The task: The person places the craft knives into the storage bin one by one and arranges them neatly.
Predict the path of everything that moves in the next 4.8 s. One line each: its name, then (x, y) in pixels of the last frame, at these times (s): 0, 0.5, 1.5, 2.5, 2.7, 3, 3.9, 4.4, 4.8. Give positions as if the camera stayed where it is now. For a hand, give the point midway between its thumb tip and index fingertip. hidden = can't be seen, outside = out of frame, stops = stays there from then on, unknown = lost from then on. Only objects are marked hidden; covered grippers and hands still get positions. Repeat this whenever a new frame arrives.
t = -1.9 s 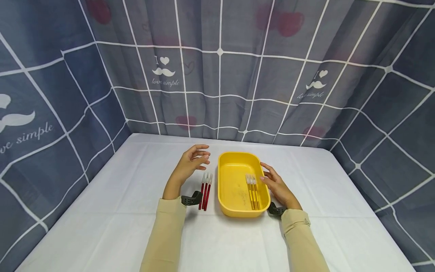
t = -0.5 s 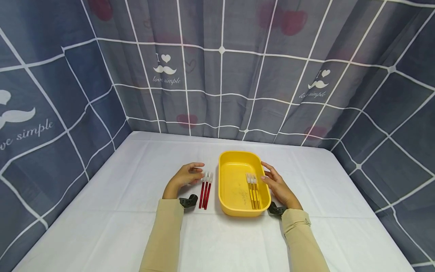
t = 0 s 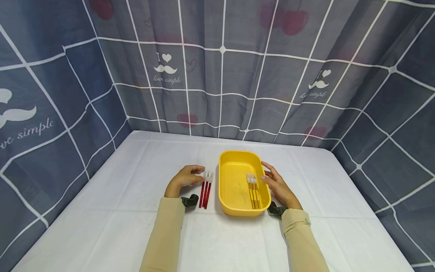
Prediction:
red craft knife with clear cap: (203, 190) (203, 189) (199, 185) (206, 173) (207, 172) (213, 173) (228, 177) (238, 175) (245, 175)
left hand: (203, 176) (203, 177) (199, 170) (204, 161) (206, 160) (211, 160) (226, 162) (237, 160) (245, 162)

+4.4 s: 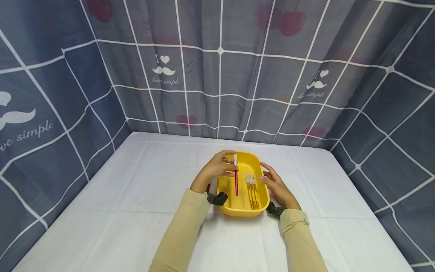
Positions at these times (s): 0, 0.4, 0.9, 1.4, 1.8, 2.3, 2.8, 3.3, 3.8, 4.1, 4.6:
red craft knife with clear cap: (236, 175) (243, 175) (246, 179) (245, 185) (245, 188) stops
left hand: (235, 161) (243, 162) (245, 167) (243, 173) (245, 178) (245, 179) (245, 175) (247, 169) (242, 167) (237, 165) (221, 156)

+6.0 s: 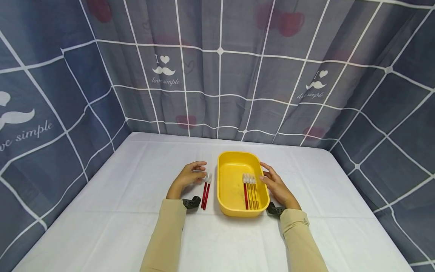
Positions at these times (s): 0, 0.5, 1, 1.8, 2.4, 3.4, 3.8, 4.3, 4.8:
red craft knife with clear cap: (205, 190) (205, 190) (204, 190) (202, 188) (202, 184) (209, 170) (213, 169) (222, 170) (233, 169)
left hand: (204, 170) (206, 175) (206, 178) (204, 175) (201, 169) (204, 154) (209, 151) (219, 151) (230, 151)

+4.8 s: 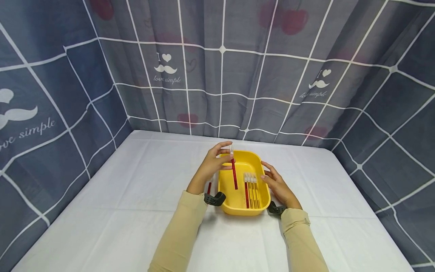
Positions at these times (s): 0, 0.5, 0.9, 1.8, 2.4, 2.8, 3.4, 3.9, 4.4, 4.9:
red craft knife with clear cap: (234, 168) (241, 172) (243, 177) (242, 188) stops
left hand: (231, 150) (240, 155) (243, 162) (243, 176) (243, 177) (240, 170) (244, 164) (241, 160) (229, 153) (215, 149)

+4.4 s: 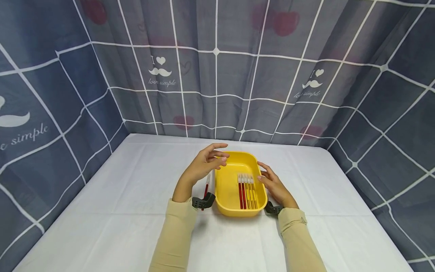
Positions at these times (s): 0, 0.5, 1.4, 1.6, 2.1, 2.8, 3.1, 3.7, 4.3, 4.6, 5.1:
red craft knife with clear cap: (206, 191) (206, 191) (206, 191) (206, 191) (206, 191) (205, 190) (204, 188) (206, 175) (214, 173) (221, 175) (231, 175)
left hand: (225, 154) (210, 151) (205, 166) (206, 170) (208, 178) (208, 180) (206, 175) (204, 162) (212, 158) (219, 160) (230, 160)

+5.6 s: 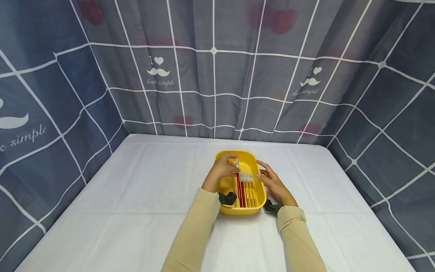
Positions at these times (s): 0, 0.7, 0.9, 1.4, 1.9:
red craft knife with clear cap: (239, 178) (236, 187) (236, 188) (237, 190) hidden
left hand: (238, 165) (235, 172) (235, 174) (236, 178) unknown

